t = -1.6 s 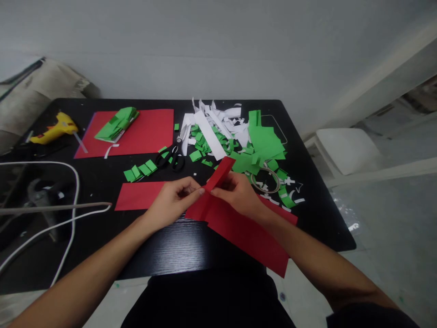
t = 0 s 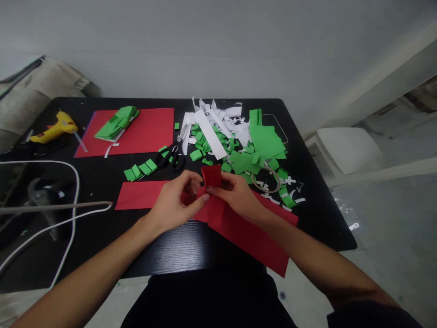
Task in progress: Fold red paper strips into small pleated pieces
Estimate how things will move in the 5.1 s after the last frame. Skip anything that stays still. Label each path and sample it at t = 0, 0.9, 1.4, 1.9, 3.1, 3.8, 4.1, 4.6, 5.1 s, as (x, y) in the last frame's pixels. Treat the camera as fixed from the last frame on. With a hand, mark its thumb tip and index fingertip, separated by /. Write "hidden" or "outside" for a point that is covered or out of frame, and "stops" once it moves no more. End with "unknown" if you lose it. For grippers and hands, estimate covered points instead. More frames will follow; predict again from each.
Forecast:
left hand: (207, 194)/(203, 187) (205, 188)/(204, 188) (204, 190)/(202, 189) (207, 193)/(200, 189) (204, 190)/(200, 187) (202, 189)/(194, 185) (202, 190)/(195, 186) (201, 191)/(195, 192) (201, 191)/(191, 194)

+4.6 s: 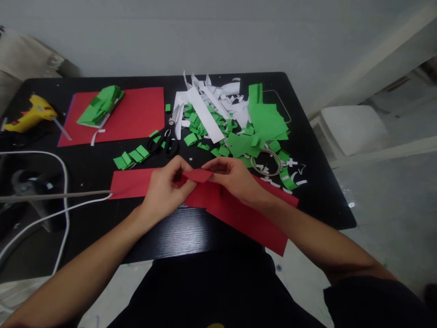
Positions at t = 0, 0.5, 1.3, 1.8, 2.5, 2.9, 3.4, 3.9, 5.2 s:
left hand: (197, 177)/(190, 178) (197, 177)/(186, 180) (198, 171)/(198, 171) (198, 172)/(197, 172) (197, 174)/(191, 170) (196, 175)/(189, 179) (196, 175)/(188, 179) (200, 175)/(187, 180) (201, 173)/(193, 164)

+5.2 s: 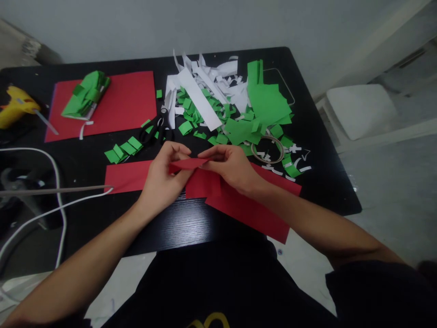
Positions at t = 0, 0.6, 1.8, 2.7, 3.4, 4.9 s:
creased red paper strip: (198, 173) (196, 172) (201, 176) (206, 171) (203, 168) (196, 160)
left hand: (197, 163)/(189, 154) (195, 163)/(187, 152) (198, 169)/(191, 159) (202, 173)/(201, 160) (180, 165)/(181, 138) (183, 160)/(190, 154)
right hand: (194, 165)/(198, 158) (200, 164)/(196, 160) (195, 164)/(198, 155) (197, 164)/(203, 153) (206, 165)/(207, 157) (202, 155)/(204, 143)

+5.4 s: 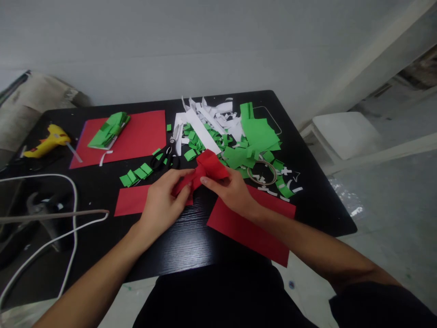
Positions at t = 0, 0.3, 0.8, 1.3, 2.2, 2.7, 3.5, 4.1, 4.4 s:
creased red paper strip: (201, 174) (206, 178) (207, 179) (205, 181) (204, 184) (205, 180) (207, 179) (208, 178) (210, 176)
left hand: (190, 182)/(195, 172) (195, 186)/(197, 178) (193, 183)/(194, 182) (196, 185)/(198, 186) (196, 186)/(196, 183) (195, 186)/(194, 183) (196, 187)/(197, 183) (195, 186)/(196, 189) (195, 187)/(197, 188)
right hand: (200, 179)/(202, 174) (207, 178)/(209, 181) (206, 178)/(209, 178) (205, 180)/(206, 179) (203, 184)/(197, 171) (203, 180)/(203, 177) (206, 179)/(203, 174) (202, 179)/(203, 177) (203, 179)/(203, 178)

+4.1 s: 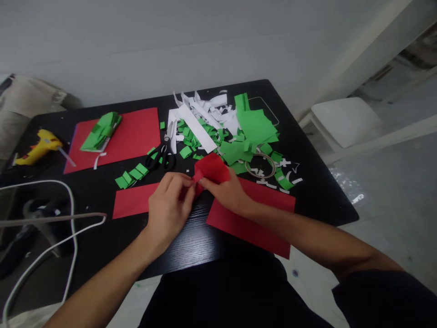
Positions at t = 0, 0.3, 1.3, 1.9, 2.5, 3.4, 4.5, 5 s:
creased red paper strip: (204, 175) (206, 173) (201, 178) (198, 172) (199, 175) (203, 178) (191, 193) (193, 193)
left hand: (191, 184)/(192, 187) (191, 185)/(193, 186) (189, 183)/(188, 179) (188, 182)/(189, 177) (192, 185)/(192, 180) (194, 185)/(197, 186) (190, 189)/(187, 190) (191, 187)/(186, 191)
right hand: (199, 176)/(200, 175) (199, 176)/(199, 175) (198, 181)/(192, 171) (201, 180)/(200, 183) (199, 181)/(198, 176) (200, 179)/(200, 180) (199, 191)/(187, 183) (200, 189)/(189, 174)

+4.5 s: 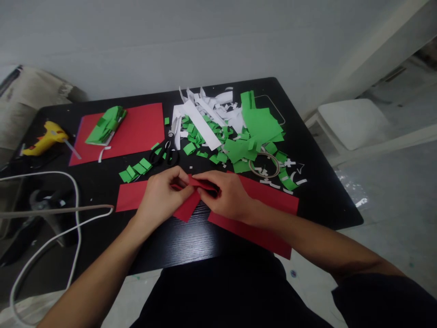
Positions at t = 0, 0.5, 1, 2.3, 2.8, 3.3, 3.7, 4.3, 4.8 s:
creased red paper strip: (194, 190) (196, 189) (199, 190) (202, 183) stops
left hand: (192, 185)/(190, 186) (194, 184)/(189, 187) (194, 176)/(188, 184) (189, 192)/(198, 185) (187, 192)/(198, 184) (191, 193)/(198, 183) (190, 192)/(198, 183) stops
right hand: (201, 188)/(191, 179) (202, 186)/(192, 171) (198, 184)/(195, 174) (198, 185)/(204, 175) unknown

